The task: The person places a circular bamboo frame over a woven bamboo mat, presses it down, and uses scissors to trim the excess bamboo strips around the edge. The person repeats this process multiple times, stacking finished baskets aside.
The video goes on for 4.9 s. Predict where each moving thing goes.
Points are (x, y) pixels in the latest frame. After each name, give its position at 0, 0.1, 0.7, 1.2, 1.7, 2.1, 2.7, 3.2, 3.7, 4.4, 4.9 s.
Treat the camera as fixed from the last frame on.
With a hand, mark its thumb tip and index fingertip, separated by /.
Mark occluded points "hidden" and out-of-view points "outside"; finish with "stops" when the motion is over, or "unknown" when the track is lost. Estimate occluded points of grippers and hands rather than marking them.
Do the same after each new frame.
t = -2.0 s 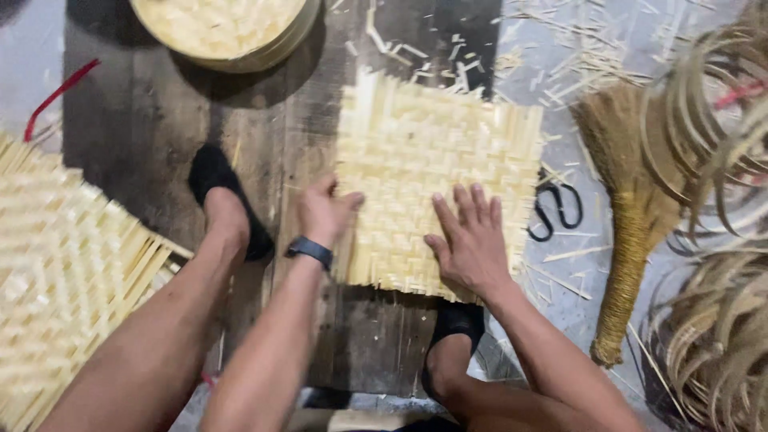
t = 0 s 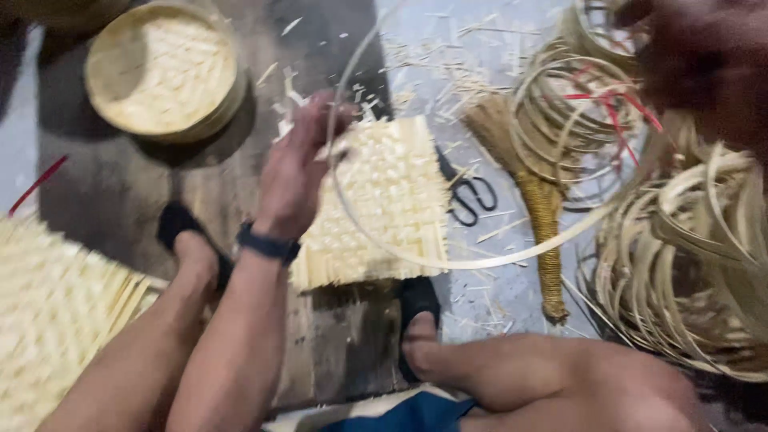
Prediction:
thin bamboo hoop: (492, 114) (454, 149) (417, 200) (385, 167) (390, 211) (372, 229) (363, 187) (358, 203) (363, 209) (364, 204) (385, 184)
left hand: (305, 120)/(328, 107) (296, 127)/(339, 137) (338, 196)/(354, 207) (341, 201)/(312, 179) (281, 189)/(308, 202) (288, 164)/(288, 184) (268, 197)/(281, 201) (287, 223)/(284, 216) (294, 220)/(288, 218) (301, 207)/(293, 202) (365, 126)/(364, 126)

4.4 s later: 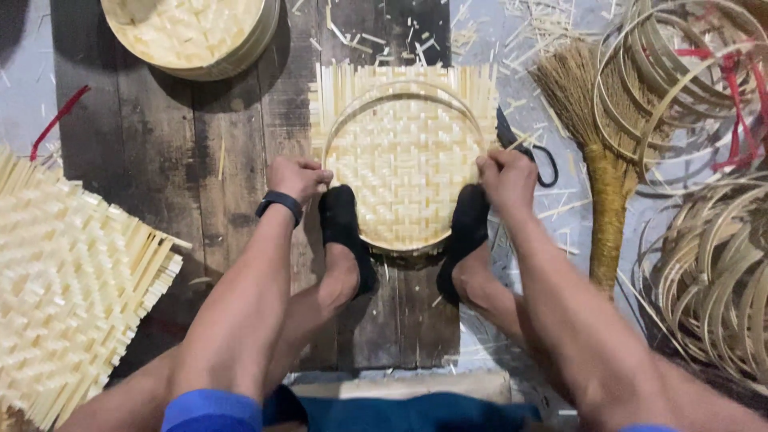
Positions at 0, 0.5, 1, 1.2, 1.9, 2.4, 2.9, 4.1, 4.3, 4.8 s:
square woven bamboo mat: (404, 156) (404, 156) (404, 156) (404, 156) (404, 156) (404, 156) (404, 156) (401, 157) (392, 171) (391, 176)
thin bamboo hoop: (406, 166) (435, 146) (421, 154) (417, 166) (416, 172) (405, 169) (410, 180) (402, 159) (392, 172) (391, 176)
round wooden mold: hidden hidden hidden hidden hidden hidden hidden (402, 159) (392, 171) (391, 173)
large black scissors: (518, 144) (518, 144) (518, 144) (518, 144) (518, 144) (518, 144) (518, 144) (518, 144) (518, 144) (503, 166)
left hand: (331, 164)/(323, 156) (415, 66)/(414, 64) (415, 63)/(408, 82) (411, 76)/(402, 91) (410, 78)/(398, 95) (331, 103)/(328, 111) (329, 126)/(332, 145) (276, 124)/(315, 131) (313, 144)/(300, 143) (422, 192)/(365, 124)
right hand: (476, 161)/(485, 151) (382, 230)/(381, 192) (436, 70)/(434, 76) (459, 73)/(459, 89) (477, 107)/(462, 125) (351, 84)/(375, 94) (417, 80)/(421, 72) (510, 127)/(471, 137) (492, 157)/(475, 157) (503, 192)/(519, 173)

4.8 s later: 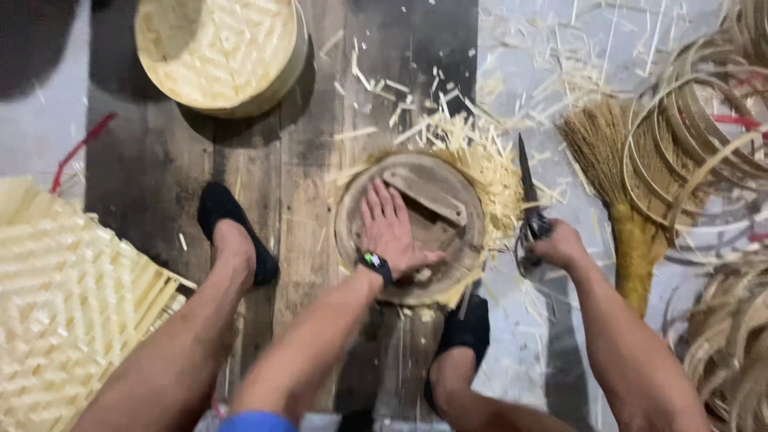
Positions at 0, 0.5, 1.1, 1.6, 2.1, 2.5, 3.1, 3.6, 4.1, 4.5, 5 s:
square woven bamboo mat: (410, 228) (400, 226) (401, 222) (395, 229) stops
thin bamboo hoop: (410, 228) (402, 225) (403, 222) (398, 228) (393, 227) (397, 223) (397, 222) (397, 219) (402, 220) (398, 224) (397, 224)
round wooden mold: (410, 226) (401, 224) (403, 222) (398, 226) (393, 226) (397, 223) (397, 222) (397, 219) (401, 220) (397, 224) (395, 224)
large black scissors: (530, 214) (498, 211) (494, 189) (512, 197) (481, 187) (466, 174) (503, 191) (497, 193) (508, 192) (497, 194) (504, 199)
left hand: (441, 246)/(387, 175) (458, 242)/(427, 188) (439, 257)/(435, 191) (421, 274)/(432, 211) (444, 246)/(409, 201) (436, 262)/(419, 211) (421, 265)/(412, 212) (439, 247)/(409, 188) (426, 270)/(430, 205) (414, 270)/(417, 211) (442, 246)/(403, 203)
right hand: (530, 241)/(548, 221) (498, 234)/(529, 222) (513, 205)/(529, 198) (521, 211)/(539, 212) (498, 201)/(517, 199) (485, 191)/(507, 192) (519, 212)/(530, 210) (504, 216)/(527, 211) (519, 218)/(535, 212) (509, 212)/(529, 203) (513, 213)/(529, 213)

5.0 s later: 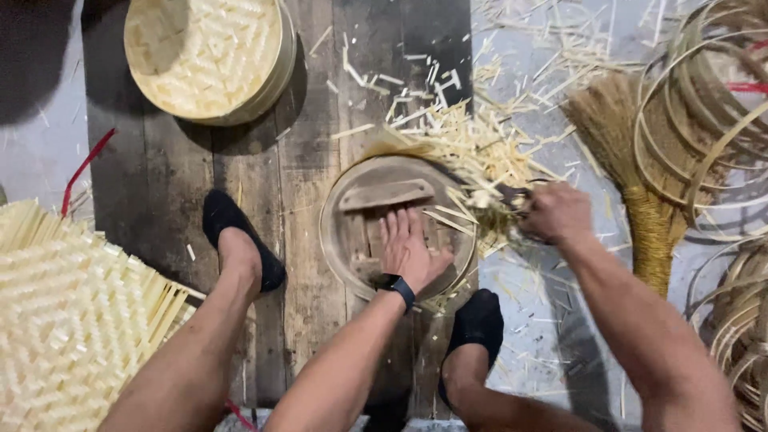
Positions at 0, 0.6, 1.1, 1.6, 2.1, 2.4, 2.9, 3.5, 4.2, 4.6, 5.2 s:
square woven bamboo mat: (397, 227) (398, 229) hidden hidden hidden hidden hidden hidden hidden hidden (437, 200)
thin bamboo hoop: (397, 227) (398, 229) (397, 233) (393, 235) (399, 239) (399, 239) (402, 238) (398, 231) (402, 223) (398, 213) (436, 218)
round wooden mold: (396, 227) (397, 229) (396, 232) (393, 234) (401, 236) (401, 236) (401, 236) (401, 236) (402, 221) (398, 211) (453, 242)
large black scissors: (506, 194) (502, 192) (505, 195) (505, 197) (495, 191) (560, 171) (546, 186) stops
left hand: (445, 246)/(404, 205) (435, 274)/(414, 216) (407, 276)/(420, 230) (391, 271)/(419, 247) (393, 275)/(422, 255) (425, 193)/(430, 194) (450, 174)/(434, 171) (345, 190)/(340, 188) (359, 285)/(358, 282) (365, 278)/(362, 274) (385, 254)/(370, 213)
right hand: (519, 208)/(536, 207) (518, 202)/(537, 196) (518, 205)/(542, 203) (521, 209)/(539, 206) (523, 201)/(533, 191) (560, 206)/(601, 191) (474, 237)/(476, 240) (468, 260)/(471, 261) (476, 254)/(480, 256) (469, 247)/(474, 247) (477, 230)/(452, 208)

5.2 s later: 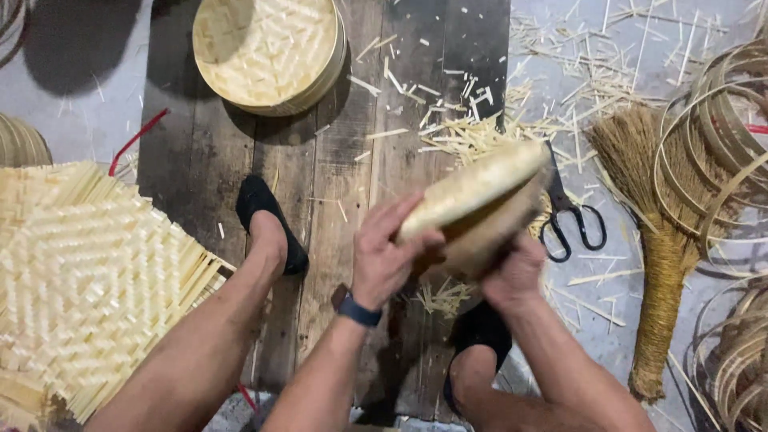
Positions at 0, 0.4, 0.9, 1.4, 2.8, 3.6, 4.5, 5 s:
square woven bamboo mat: (475, 190) (384, 142) (431, 201) (353, 83) (273, 51) stops
thin bamboo hoop: (476, 202) (384, 140) (433, 200) (352, 83) (273, 51) stops
round wooden mold: (486, 228) (477, 231) (434, 217) (434, 217) (434, 217) (434, 217) (434, 217) hidden
square woven bamboo mat: (94, 282) (94, 282) (94, 282) (94, 282) (75, 267) (456, 210) (480, 205) (435, 214)
left hand: (426, 229)/(413, 194) (282, 92)/(284, 127) (428, 171)/(408, 153) (340, 174)/(356, 168) outside (369, 208)/(364, 206) (419, 259)/(419, 258) (366, 219)/(352, 213)
right hand: (505, 224)/(480, 205) (518, 237)/(490, 224) (516, 275)/(491, 273) (508, 281)/(490, 283) (509, 274)/(490, 279) (520, 230)/(523, 225) (436, 252)/(441, 217) (520, 228)/(531, 205)

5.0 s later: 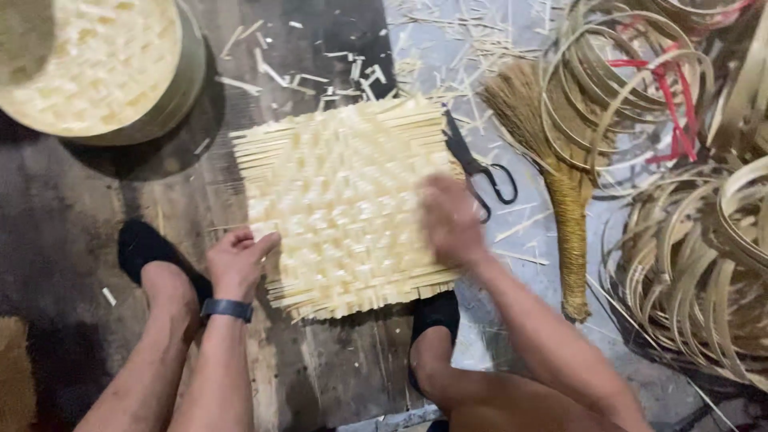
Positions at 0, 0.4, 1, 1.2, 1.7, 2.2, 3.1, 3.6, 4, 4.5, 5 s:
thin bamboo hoop: (652, 122) (671, 126) (370, 211) (340, 233) (316, 244) (324, 264) (335, 216) (337, 229) (339, 223) (347, 199) (345, 187)
left hand: (273, 236)/(257, 233) (274, 238)/(251, 232) (235, 171)/(268, 175) (227, 189)/(255, 199) (209, 209)/(225, 217) (212, 217)/(232, 220) (266, 227)/(261, 217) (274, 236)/(265, 219) (273, 231)/(268, 219) (341, 125)/(342, 114) (340, 113)/(336, 130)
right hand: (430, 207)/(434, 183) (607, 156)/(618, 144) (509, 244)/(471, 225) (499, 169)/(500, 111) (461, 175)/(450, 142) (439, 184)/(424, 158) (427, 185)/(432, 177) (429, 186)/(434, 179) (429, 187)/(433, 183) (339, 292)/(327, 245) (357, 114)/(363, 118)

